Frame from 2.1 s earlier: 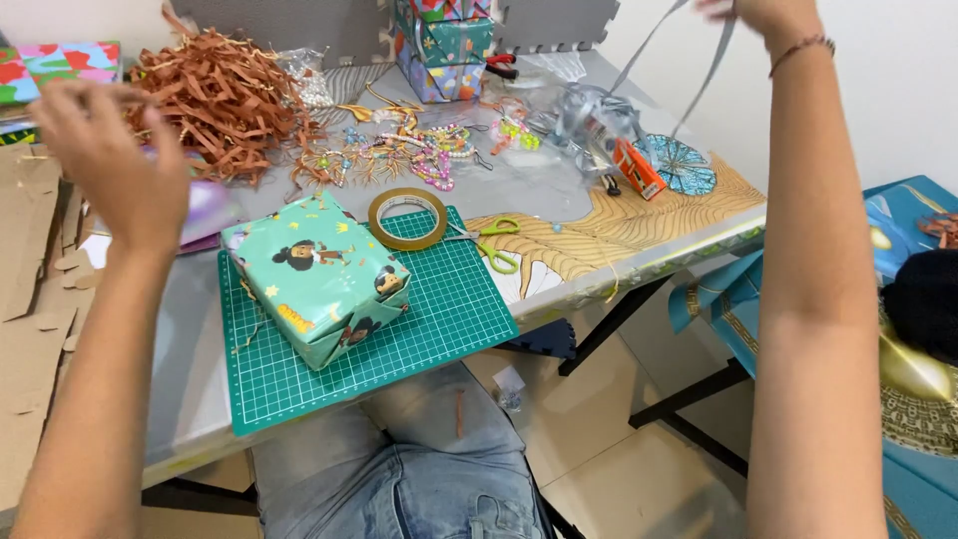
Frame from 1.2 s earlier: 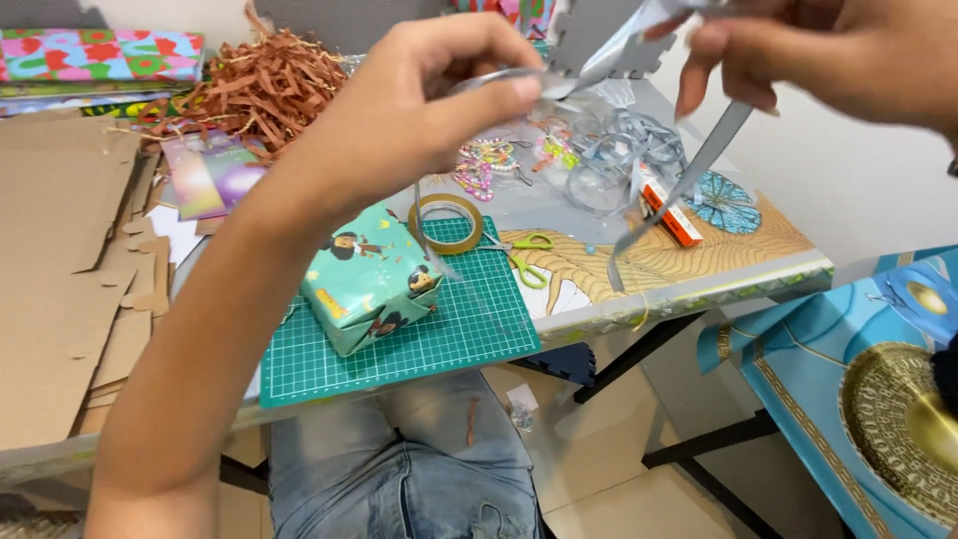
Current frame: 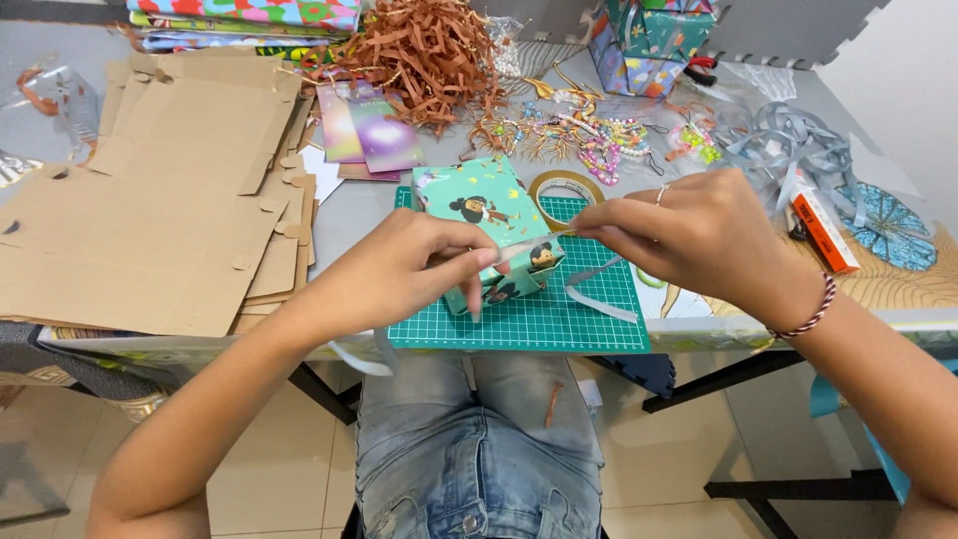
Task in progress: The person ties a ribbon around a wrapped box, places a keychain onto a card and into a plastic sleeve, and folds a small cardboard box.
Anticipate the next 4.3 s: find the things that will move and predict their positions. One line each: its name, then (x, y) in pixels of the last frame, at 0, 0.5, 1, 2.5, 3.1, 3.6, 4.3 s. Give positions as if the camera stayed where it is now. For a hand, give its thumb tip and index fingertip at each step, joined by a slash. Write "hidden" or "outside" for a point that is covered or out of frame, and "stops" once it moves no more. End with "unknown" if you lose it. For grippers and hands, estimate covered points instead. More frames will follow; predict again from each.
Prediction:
mint green wrapped gift box: (485, 222) (487, 227) (552, 250) (501, 320) (497, 314) (497, 314) (520, 274)
length of silver-blue ribbon: (527, 244) (451, 171) (400, 167) (515, 232) (528, 298) (483, 286) (512, 315)
left hand: (497, 254)/(505, 287) (434, 171)/(446, 186) (367, 121)/(385, 134) (500, 227)/(510, 240) (495, 292)/(510, 299) (409, 311)/(418, 343) (438, 289)/(437, 283)
right hand: (587, 238)/(581, 226) (483, 309)/(462, 267) (661, 262)/(630, 214) (509, 403)/(489, 363) (550, 306)/(542, 281) (558, 266)/(570, 301) (587, 282)/(579, 273)

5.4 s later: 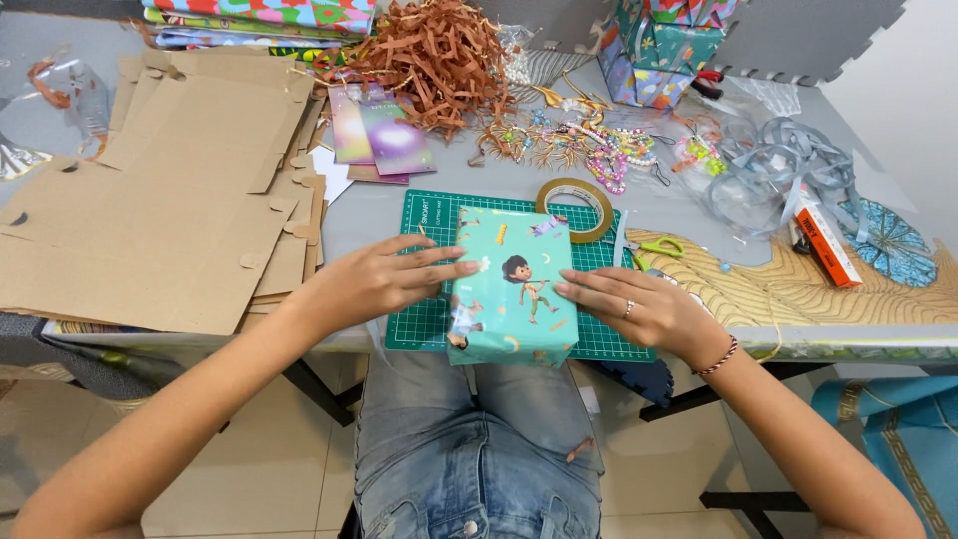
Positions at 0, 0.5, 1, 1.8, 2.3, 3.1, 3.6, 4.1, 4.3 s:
length of silver-blue ribbon: (620, 244) (620, 244) (551, 260) (600, 250) (626, 233) (633, 206) (624, 200) (611, 195) (608, 173)
left hand: (439, 286)/(441, 285) (437, 289)/(419, 290) (501, 241)/(517, 268) (486, 191)/(505, 176) (479, 133)/(477, 82) (415, 104)/(421, 92) (441, 79)/(471, 28) (450, 41)/outside (485, 51)/(502, 9)
right hand: (576, 293)/(567, 297) (590, 298)/(573, 299) (599, 291)/(607, 290) (701, 177)/(630, 182) (721, 150)/(665, 147) (675, 114)/(677, 110) (638, 118)/(649, 89) (641, 101)/(604, 138) (625, 105)/(592, 141)

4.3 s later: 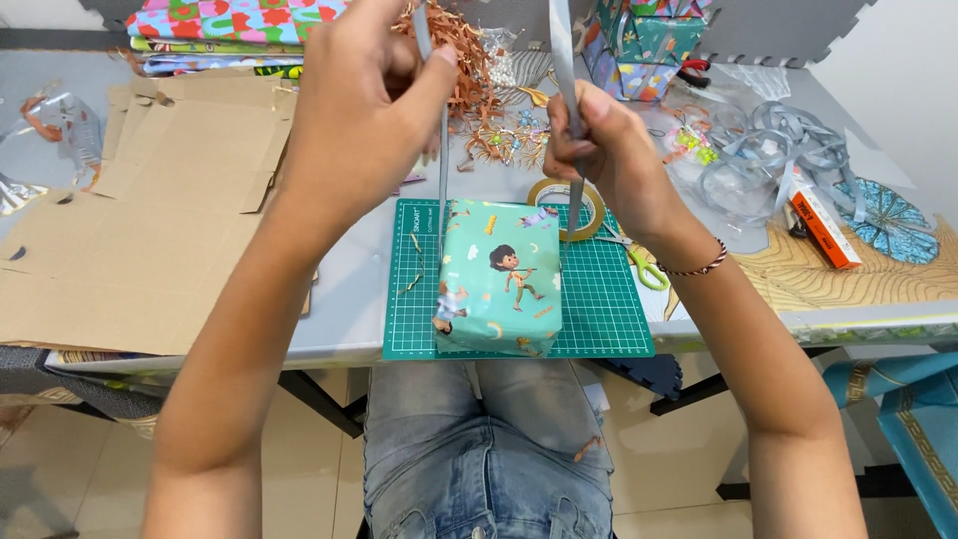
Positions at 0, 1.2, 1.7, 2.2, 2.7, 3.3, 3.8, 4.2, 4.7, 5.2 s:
length of silver-blue ribbon: (573, 165) (467, 199) (482, 219) (503, 182) (487, 207) (481, 251) (497, 256) stops
left hand: (441, 54)/(454, 12) (580, 68)/(598, 81) (564, 90)/(592, 96) (481, 154)/(503, 211) (510, 182)/(522, 193) (380, 227)/(377, 229) (423, 224)/(431, 218) (438, 239)/(433, 241) (466, 222)/(448, 253) (498, 231)/(493, 249)
right hand: (585, 97)/(559, 134) (493, 165)/(529, 198) (491, 181)/(521, 203) (551, 158)/(518, 143) (527, 202)/(511, 212) (594, 282)/(571, 272) (570, 254)/(568, 252) (568, 246)/(569, 253) (556, 267)/(556, 281) (523, 255)/(520, 272)

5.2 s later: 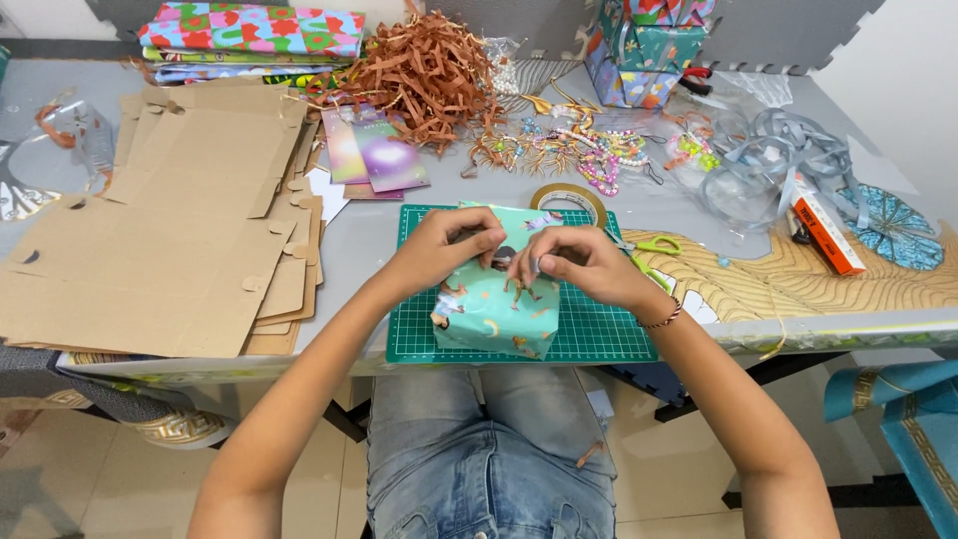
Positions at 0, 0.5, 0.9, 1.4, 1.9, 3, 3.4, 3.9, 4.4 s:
left hand: (505, 235)/(499, 254) (504, 252)/(511, 251) (497, 264)/(505, 251) (495, 256)/(511, 232) (505, 258)/(489, 204) (508, 244)/(508, 185) (493, 210)/(512, 211) (494, 229)/(505, 221) (478, 216)/(491, 221)
right hand: (529, 260)/(526, 276) (521, 280)/(517, 269) (526, 265)/(520, 241) (531, 249)/(514, 221) (525, 247)/(516, 233) (525, 245)/(514, 229) (518, 245)/(508, 235) (519, 255)/(508, 248) (536, 291)/(523, 282)

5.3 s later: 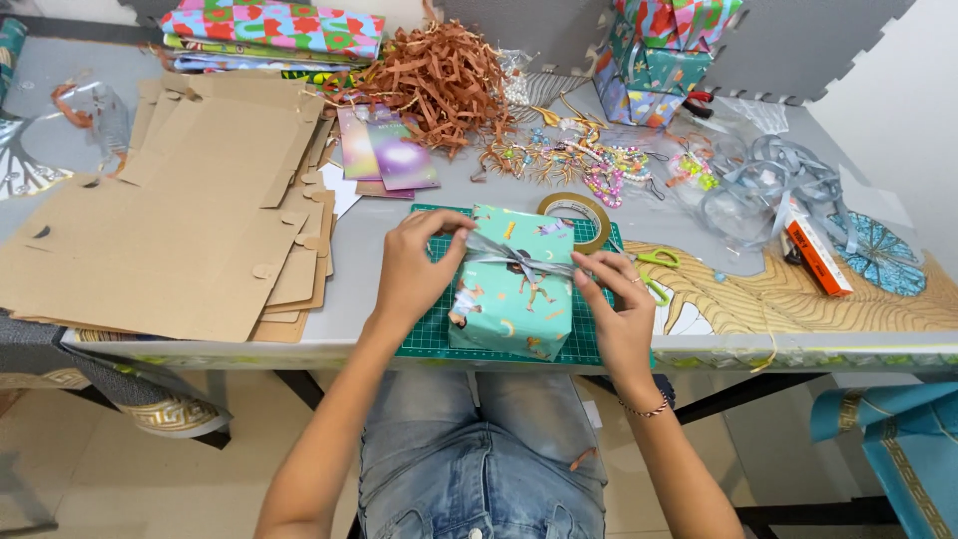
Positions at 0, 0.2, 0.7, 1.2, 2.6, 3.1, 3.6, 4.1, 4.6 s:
mint green wrapped gift box: (512, 284) (512, 284) (512, 284) (512, 284) (539, 227) (564, 87) (578, 94) stops
length of silver-blue ribbon: (519, 262) (518, 269) (505, 279) (503, 275) (537, 212) (570, 65) (585, 76) stops
left hand: (461, 233)/(473, 227) (453, 268)/(459, 260) (460, 298)/(468, 288) (409, 308)/(408, 263) (412, 310)/(402, 257) (431, 313)/(421, 261) (457, 319)/(448, 282) (501, 351)/(505, 318) (499, 353)/(502, 335)
right hand: (577, 272)/(573, 255) (575, 288)/(577, 276) (561, 292)/(558, 301) (609, 311)/(585, 267) (547, 291)/(562, 241) (596, 122)/(591, 81) (566, 169)/(551, 161) (544, 293)/(543, 266) (540, 297)/(540, 269)

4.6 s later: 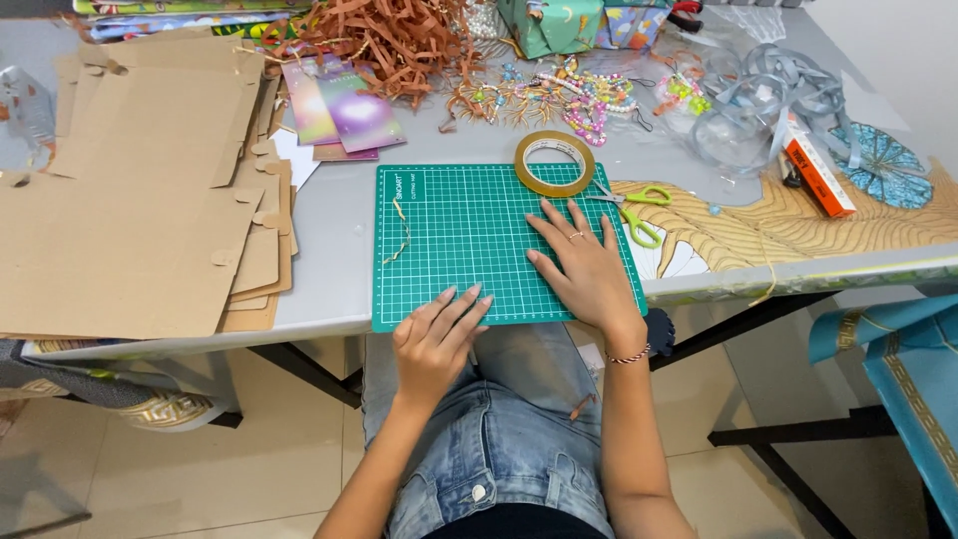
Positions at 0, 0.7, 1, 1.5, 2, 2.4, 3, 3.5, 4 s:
purple and green keychain card: (364, 115) (364, 115) (363, 113) (350, 104) (365, 112) (333, 88) (402, 106) (512, 252) (502, 272)
small stack of pink and yellow cards: (308, 106) (308, 106) (308, 106) (310, 87) (320, 103) (341, 115) stops
left hand: (488, 318)/(490, 299) (476, 325)/(483, 310) (341, 167)/(353, 151) (330, 132)/(347, 132) (361, 141)/(365, 134) (321, 112)/(319, 107) (410, 186)/(410, 202) (519, 328)/(508, 308) (479, 274)/(492, 284)
right hand: (528, 253)/(526, 222) (527, 257)/(526, 223) (529, 256)/(526, 223) (528, 253)/(524, 220) (527, 253)/(523, 219) (527, 254)/(522, 217) (541, 259)/(548, 238) (609, 109)/(605, 101) (614, 99)/(613, 99)

